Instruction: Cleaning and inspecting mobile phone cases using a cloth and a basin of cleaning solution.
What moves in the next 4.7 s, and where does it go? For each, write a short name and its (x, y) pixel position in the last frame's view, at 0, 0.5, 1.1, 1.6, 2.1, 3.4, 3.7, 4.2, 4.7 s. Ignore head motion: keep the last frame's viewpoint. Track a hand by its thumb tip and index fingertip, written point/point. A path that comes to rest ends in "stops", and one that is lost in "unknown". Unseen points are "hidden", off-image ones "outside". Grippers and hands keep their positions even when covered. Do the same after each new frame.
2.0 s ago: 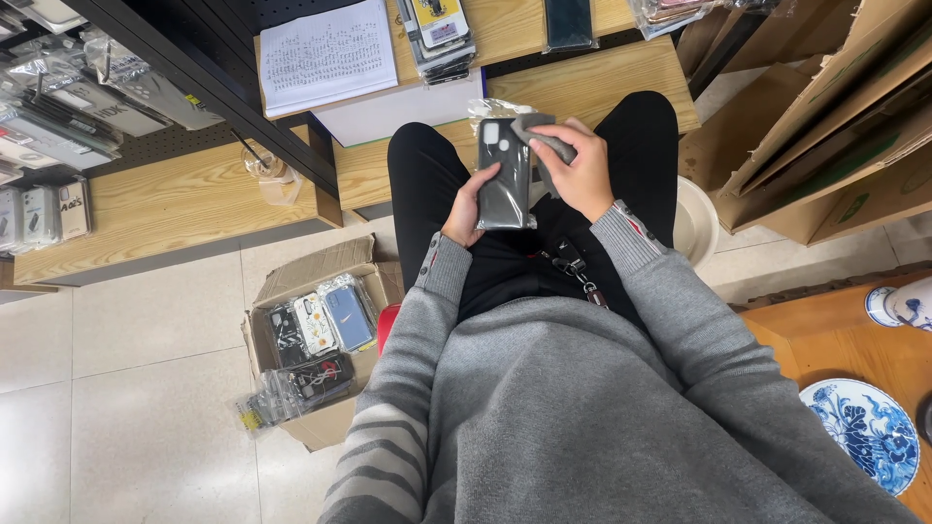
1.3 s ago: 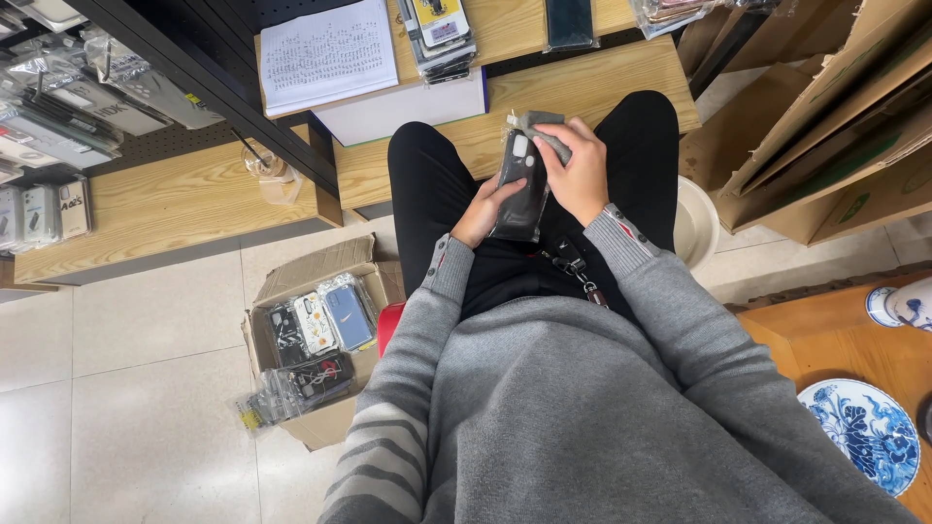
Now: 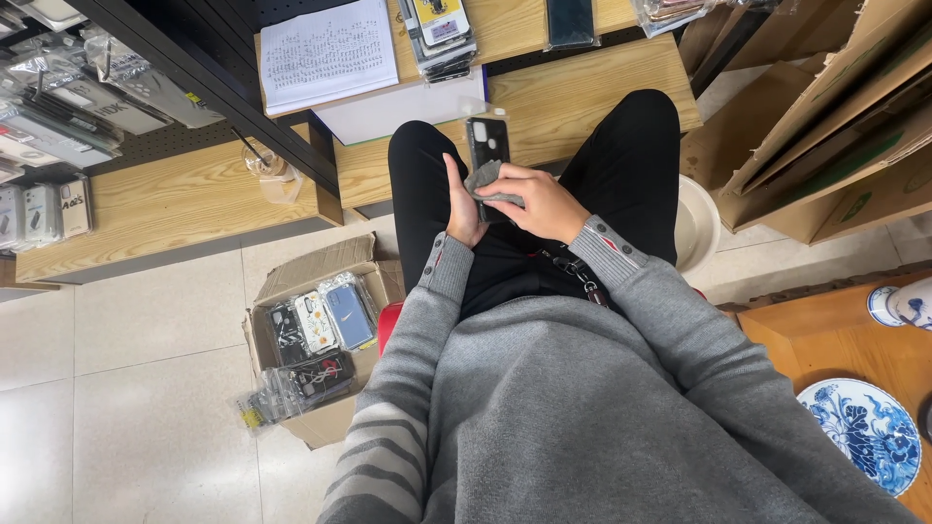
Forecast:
black phone case in clear plastic bag: (489, 160) (459, 164) (490, 155) (505, 177) (485, 156) (513, 180) (511, 179) (479, 160) (495, 168)
gray cleaning cloth: (491, 183) (502, 184) (499, 182) (526, 143) (501, 179) (537, 136) (543, 137) (517, 163) (539, 143)
left hand: (448, 157)/(502, 160) (430, 154)/(468, 147) (482, 153)/(506, 155) (505, 157)/(520, 173) (478, 150)/(485, 133) (501, 155)/(530, 178) (514, 177)/(517, 168) (463, 161)/(476, 159) (480, 167)/(496, 165)
right hand: (492, 200)/(481, 197) (502, 198)/(492, 195) (489, 191)/(479, 184) (513, 155)/(505, 143) (492, 189)/(482, 182) (527, 143)/(522, 130) (531, 141)/(527, 131) (506, 169)/(501, 159) (522, 147)/(519, 137)

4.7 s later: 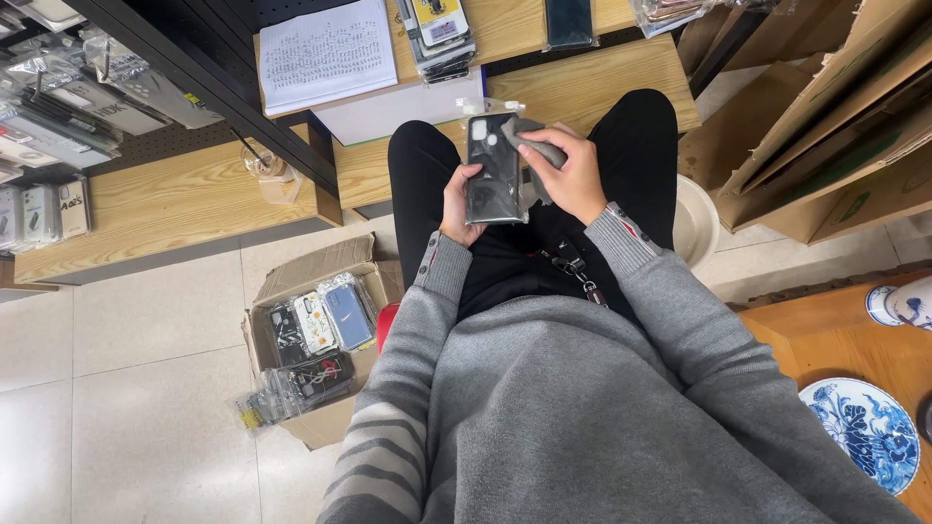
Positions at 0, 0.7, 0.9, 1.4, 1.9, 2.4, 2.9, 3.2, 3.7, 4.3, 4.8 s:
black phone case in clear plastic bag: (494, 167) (474, 159) (482, 162) (495, 159) (507, 165) (485, 150) (502, 159) (518, 170) (524, 181) (501, 162) (489, 159)
gray cleaning cloth: (537, 143) (516, 179) (517, 175) (499, 185) (541, 147) (538, 141) (532, 148) (553, 133) (541, 135) (534, 149) (520, 166)
left hand: (479, 167)/(495, 165) (463, 157)/(490, 142) (466, 163)/(490, 157) (478, 154)/(507, 159) (509, 158)/(492, 131) (482, 152)/(467, 132) (502, 158)/(494, 137) (519, 169)/(511, 146) (533, 179)/(522, 151) (494, 154)/(488, 143) (476, 148)/(476, 142)
right hand: (520, 146)/(518, 136) (510, 187)/(503, 180) (510, 183)/(504, 176) (492, 194)/(482, 190) (530, 142)/(525, 132) (532, 141)/(526, 130) (523, 155)/(517, 145) (544, 135)/(542, 125) (527, 142)/(523, 131) (523, 153)/(516, 144) (514, 174)/(507, 168)

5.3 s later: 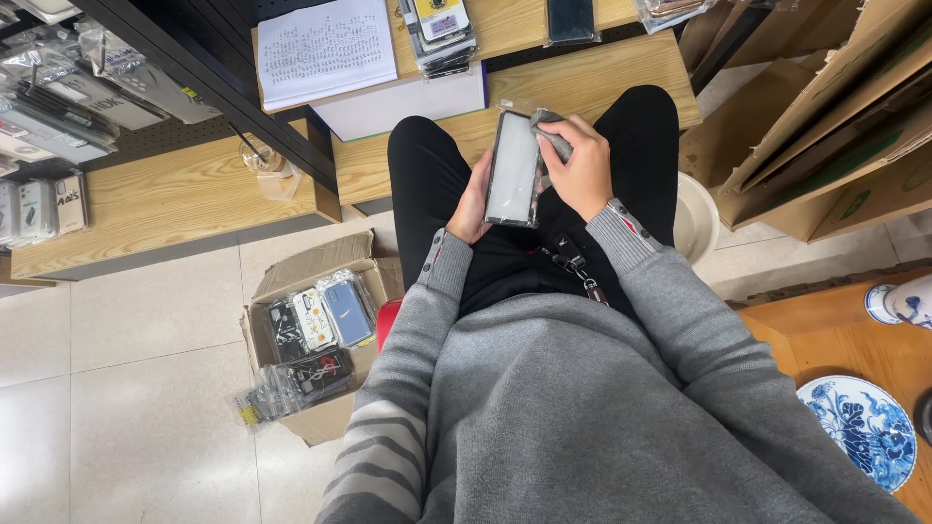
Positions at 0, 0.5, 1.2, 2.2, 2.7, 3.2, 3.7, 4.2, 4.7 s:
black phone case in clear plastic bag: (514, 167) (512, 171) (506, 165) (516, 176) (477, 153) (511, 169) (478, 153) (503, 163) (492, 158)
gray cleaning cloth: (550, 134) (519, 156) (507, 172) (541, 136) (505, 191) (540, 135) (508, 181) (537, 141) (523, 159)
left hand: (499, 146)/(521, 148) (494, 148)/(513, 148) (466, 151)/(511, 153) (495, 148)/(524, 150) (453, 144)/(481, 139) (497, 145)/(515, 146) (457, 143)/(481, 138) (483, 140)/(514, 149) (467, 147)/(495, 141)
right hand: (541, 134)/(539, 126) (510, 163)/(500, 156) (499, 180)/(491, 175) (529, 143)/(522, 133) (497, 195)/(489, 193) (532, 142)/(526, 132) (505, 189)/(498, 186) (530, 147)/(523, 140) (514, 167)/(509, 162)

